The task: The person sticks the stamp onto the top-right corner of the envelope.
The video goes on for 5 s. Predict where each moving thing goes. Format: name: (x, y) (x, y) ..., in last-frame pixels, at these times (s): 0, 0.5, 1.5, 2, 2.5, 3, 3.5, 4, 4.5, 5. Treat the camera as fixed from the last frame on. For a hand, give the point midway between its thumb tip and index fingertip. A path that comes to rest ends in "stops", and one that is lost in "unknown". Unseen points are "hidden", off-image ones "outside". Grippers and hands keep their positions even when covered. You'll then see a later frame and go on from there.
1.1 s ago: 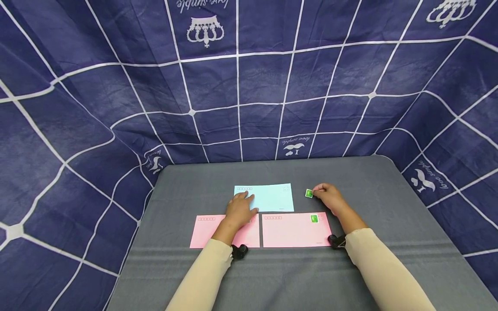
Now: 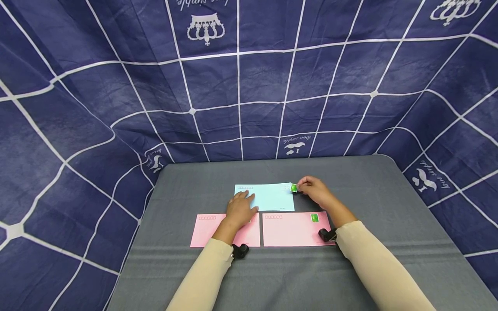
small green postage stamp: (294, 187) (287, 187) (284, 186) stops
right hand: (296, 188) (289, 187) (287, 186) (285, 186) stops

